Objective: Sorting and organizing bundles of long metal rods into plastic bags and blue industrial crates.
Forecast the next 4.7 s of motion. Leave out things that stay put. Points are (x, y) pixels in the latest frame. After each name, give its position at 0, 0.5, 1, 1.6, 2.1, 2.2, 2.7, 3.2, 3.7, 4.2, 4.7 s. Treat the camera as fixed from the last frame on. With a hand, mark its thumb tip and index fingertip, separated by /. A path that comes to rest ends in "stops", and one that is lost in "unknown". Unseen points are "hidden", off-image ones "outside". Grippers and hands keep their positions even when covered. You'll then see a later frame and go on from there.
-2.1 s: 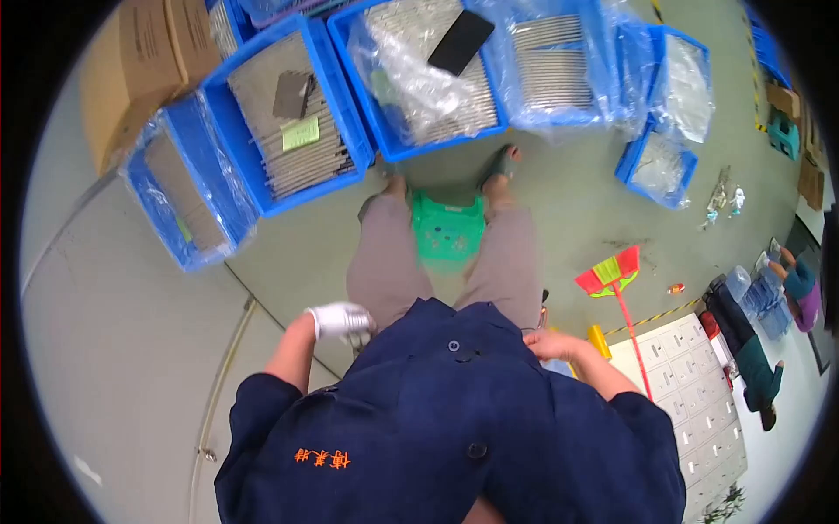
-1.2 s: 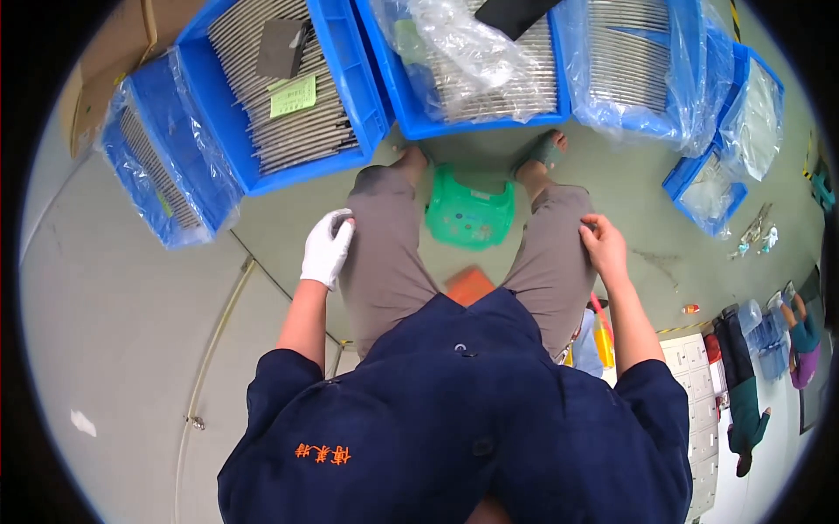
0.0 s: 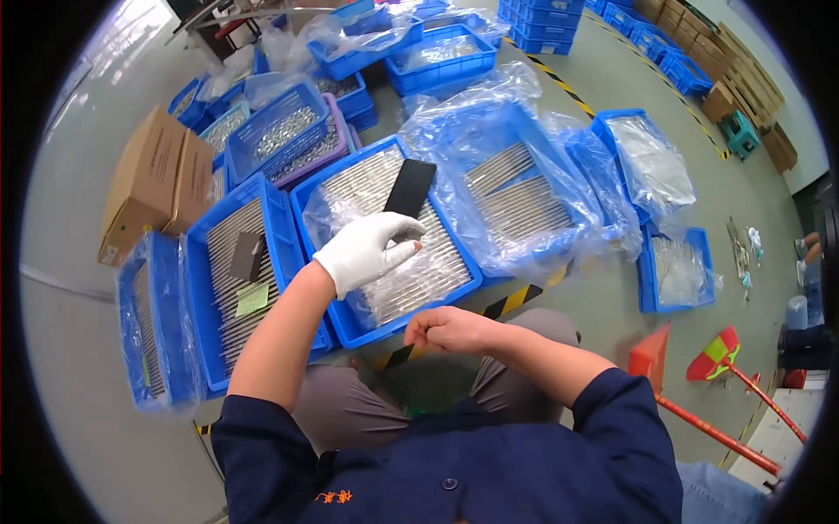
bundle of long metal rods: (498, 169) (498, 169) (498, 169) (498, 169) (498, 169) (498, 169) (498, 169) (497, 166) (497, 170) (499, 166) (492, 149)
left hand: (413, 246)/(421, 231) (450, 274)/(454, 262) (445, 283)/(447, 269) (469, 259)/(466, 248) (511, 222)/(505, 219) (519, 216)/(515, 214) (479, 178)/(471, 164) (474, 189)/(470, 168) (468, 188)/(468, 182) (485, 182)/(478, 177) (474, 183)/(468, 181)

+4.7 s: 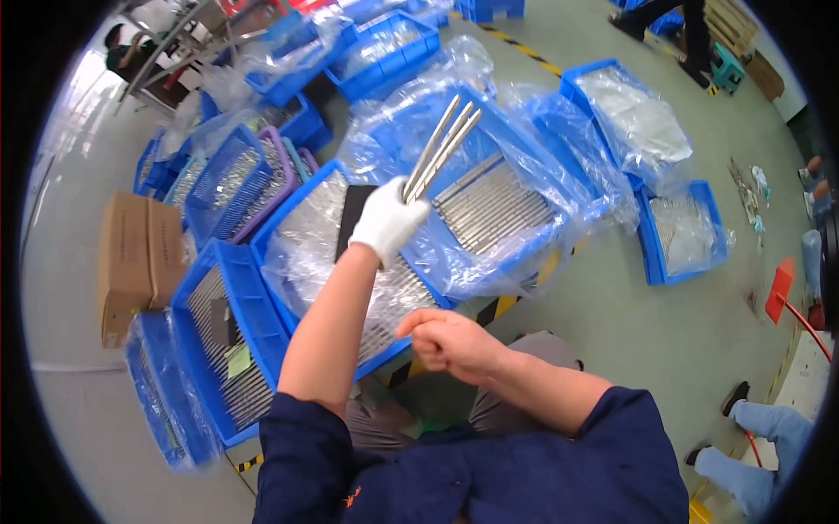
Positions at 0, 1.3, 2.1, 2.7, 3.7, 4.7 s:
bundle of long metal rods: (434, 157) (392, 299) (351, 287) (345, 297) (339, 307) (325, 309)
left hand: (422, 202)/(419, 198) (409, 353)/(412, 353) (358, 344)/(367, 326) (364, 348)/(371, 335) (357, 363)/(367, 347) (354, 355)/(360, 339)
right hand: (416, 334)/(404, 334) (428, 234)/(423, 246) (401, 250)/(391, 237) (414, 240)/(398, 227) (429, 286)/(413, 266) (363, 321)/(359, 312)

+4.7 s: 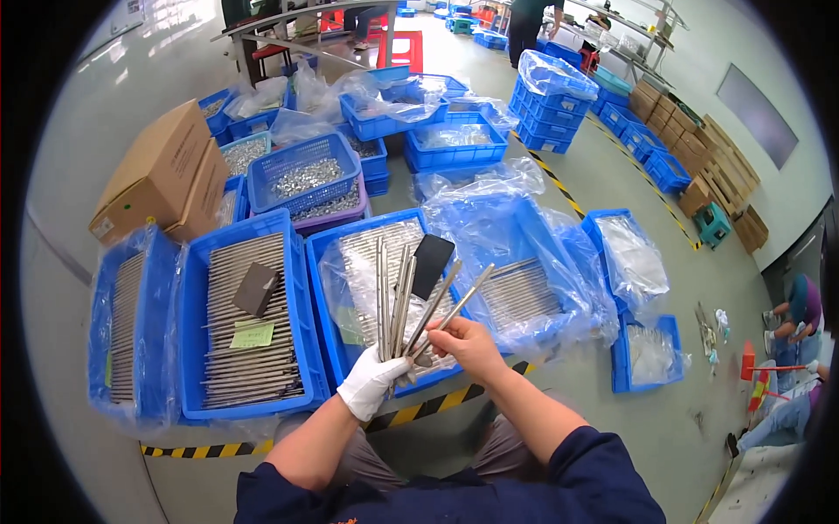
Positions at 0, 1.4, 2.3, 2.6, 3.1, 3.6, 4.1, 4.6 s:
bundle of long metal rods: (399, 314) (375, 308) (399, 317) (400, 319) (387, 320) (378, 317) (375, 314) (410, 335)
left hand: (412, 363)/(417, 352) (389, 337)/(395, 336) (408, 366)/(408, 357) (411, 363)/(411, 356) (407, 352)/(409, 350) (399, 347)/(402, 341) (398, 354)/(398, 337) (421, 374)/(428, 360)
right hand: (432, 335)/(427, 328) (412, 450)/(408, 450) (487, 316)/(486, 302) (445, 339)/(443, 323) (426, 346)/(422, 336) (427, 361)/(421, 362) (401, 450)/(396, 451) (476, 302)/(470, 304)

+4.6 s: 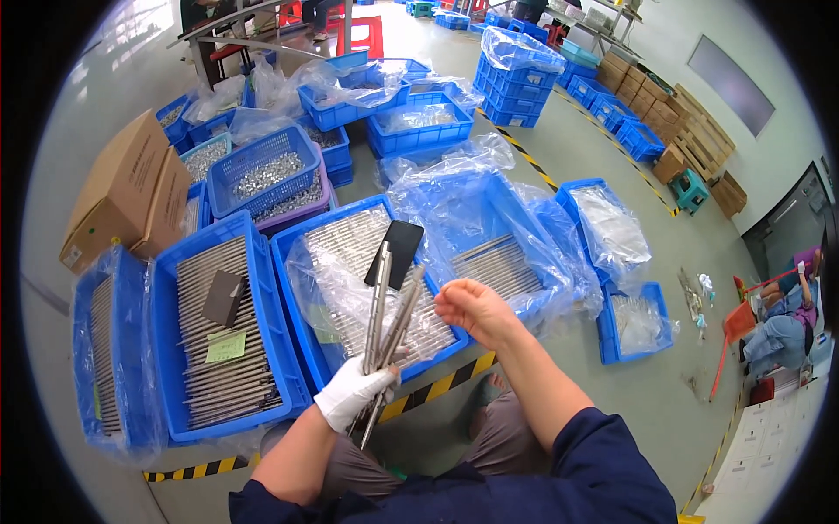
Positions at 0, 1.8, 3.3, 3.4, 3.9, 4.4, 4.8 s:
bundle of long metal rods: (383, 330) (381, 339) (351, 325) (369, 336) (388, 341) stops
left hand: (399, 371)/(405, 354) (402, 368)/(407, 368) (377, 351)/(382, 338) (390, 363)/(398, 355) (408, 378)/(413, 373) (409, 375)/(412, 374) (404, 381)/(410, 376)
right hand: (449, 288)/(443, 291) (416, 348)/(408, 339) (407, 397)/(402, 399) (447, 303)/(438, 305) (471, 300)/(462, 294) (468, 313)/(463, 303) (465, 313)/(460, 303)

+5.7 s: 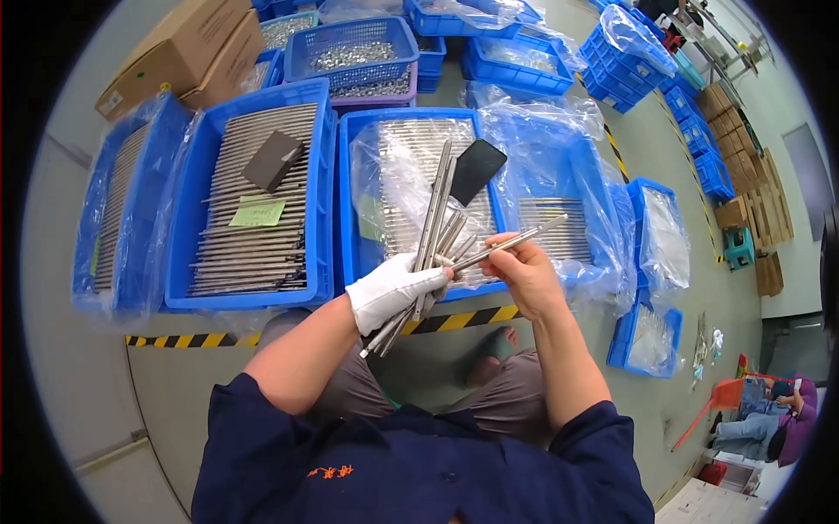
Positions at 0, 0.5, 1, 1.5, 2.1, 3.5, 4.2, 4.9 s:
bundle of long metal rods: (427, 255) (404, 235) (404, 237) (454, 283) (457, 280) (417, 256) (376, 236) (461, 297)
left hand: (452, 271)/(449, 281) (437, 252)/(446, 242) (434, 259)/(437, 239) (463, 311)/(465, 294) (456, 306)/(458, 305) (420, 261)/(417, 235) (387, 225)/(388, 196) (430, 322)/(442, 311)
right hand: (490, 255)/(484, 241) (475, 281)/(463, 280) (411, 373)/(403, 373) (549, 217)/(540, 217) (536, 238)/(529, 232) (410, 297)/(406, 308) (393, 337)/(382, 334) (538, 214)/(512, 200)

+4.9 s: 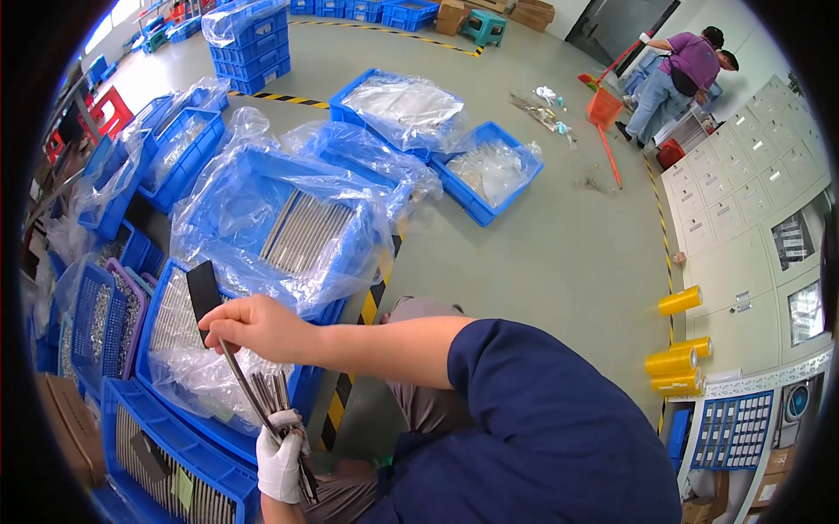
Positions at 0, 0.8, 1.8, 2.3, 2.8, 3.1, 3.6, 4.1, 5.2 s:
bundle of long metal rods: (273, 413) (278, 421) (252, 434) (271, 415) (202, 440) (208, 410) hidden hidden outside
left hand: (298, 432)/(294, 417) (296, 437)/(292, 421) (253, 423)/(236, 401) (247, 396)/(258, 384) (177, 422)/(179, 420) (176, 423)/(179, 417) unknown
right hand: (212, 325)/(202, 333) (229, 339)/(225, 332) (227, 379)/(231, 377) (266, 416)/(268, 428) (314, 431)/(304, 434) (255, 362)/(249, 380) (230, 353)/(233, 368) (364, 193)/(361, 201) (364, 214)/(364, 219)

